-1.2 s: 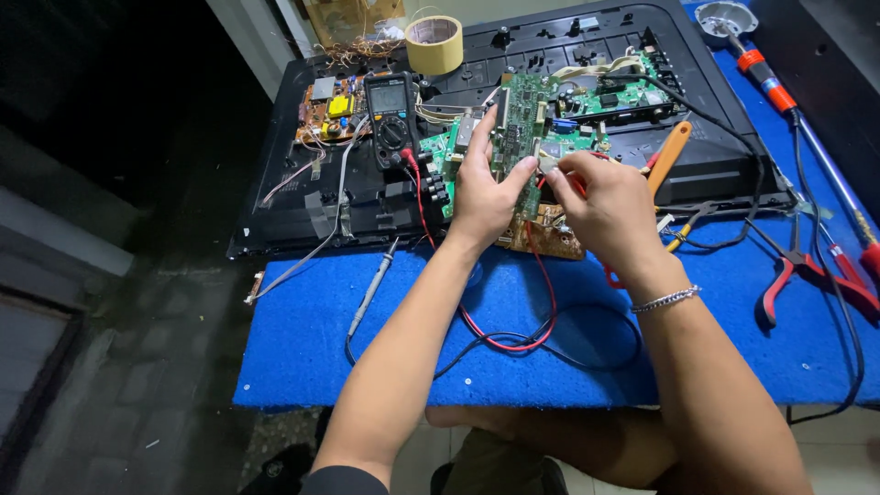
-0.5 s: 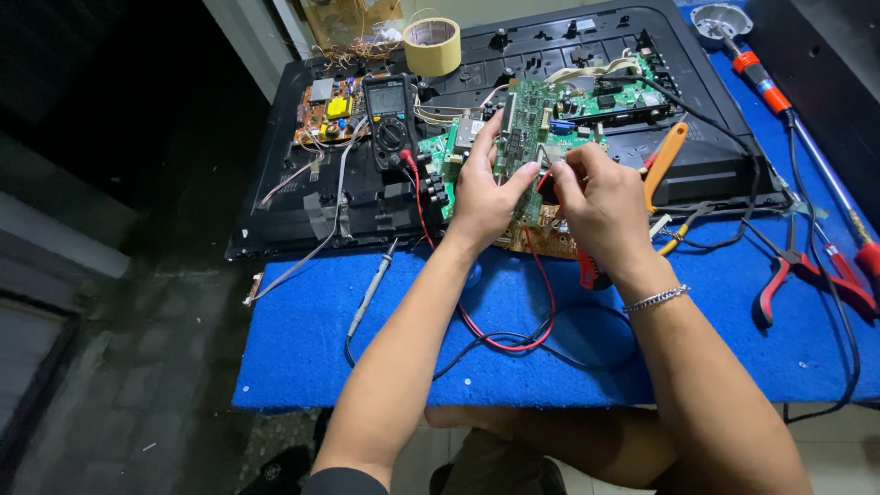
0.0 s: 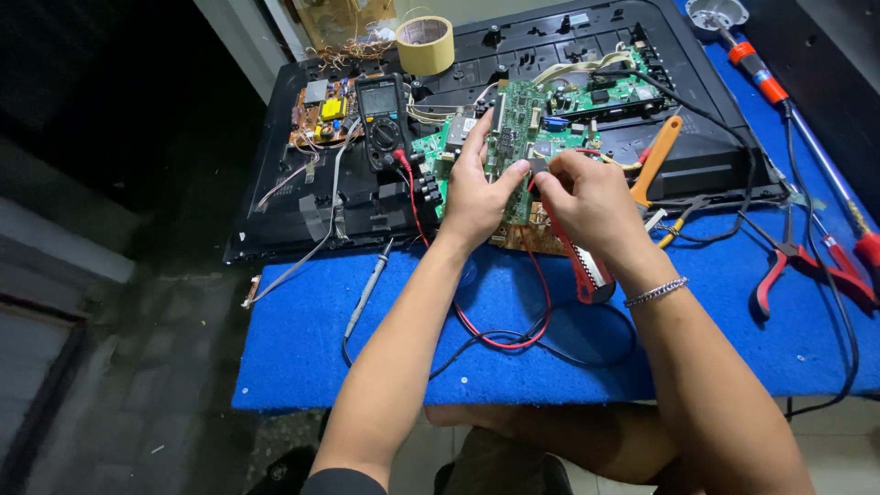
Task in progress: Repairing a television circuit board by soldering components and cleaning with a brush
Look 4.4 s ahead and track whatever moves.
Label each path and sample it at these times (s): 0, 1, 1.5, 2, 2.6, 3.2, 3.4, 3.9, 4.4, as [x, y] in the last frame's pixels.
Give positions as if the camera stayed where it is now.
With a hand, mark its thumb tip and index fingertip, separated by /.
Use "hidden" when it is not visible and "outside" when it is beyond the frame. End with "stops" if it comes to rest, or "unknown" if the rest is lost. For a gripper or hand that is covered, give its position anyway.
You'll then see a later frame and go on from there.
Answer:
left hand: [520, 159]/[491, 106] [527, 162]/[497, 104] [526, 164]/[498, 105] [522, 164]/[498, 106] [523, 165]/[501, 107] [527, 168]/[507, 112] stops
right hand: [541, 176]/[546, 178] [547, 167]/[552, 170] [546, 171]/[550, 175] [548, 171]/[551, 176] [549, 175]/[551, 177] [550, 175]/[559, 189] [550, 173]/[558, 184] [548, 172]/[554, 183] [550, 174]/[560, 192]

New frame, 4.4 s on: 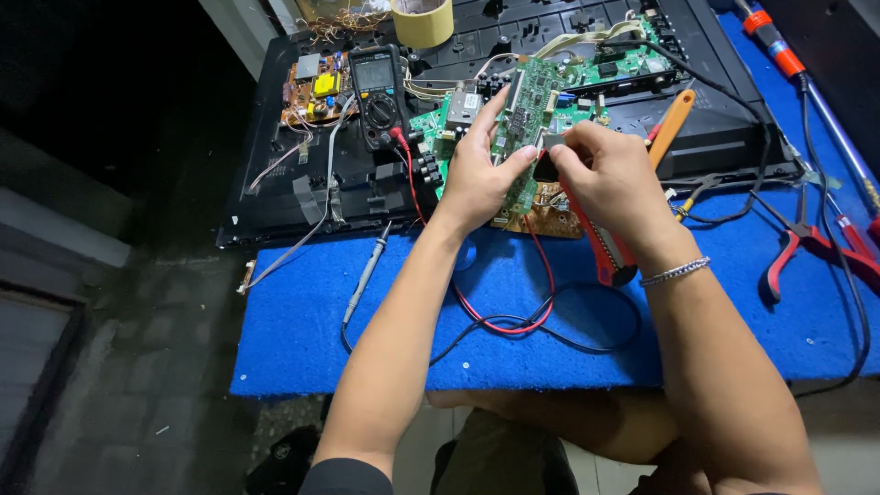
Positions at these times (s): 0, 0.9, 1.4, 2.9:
red utility knife: [587, 220] [590, 221] [592, 212] [596, 201]
right hand: [555, 152]/[566, 171] [554, 153]/[565, 169] [549, 153]/[566, 171] [554, 142]/[562, 149]

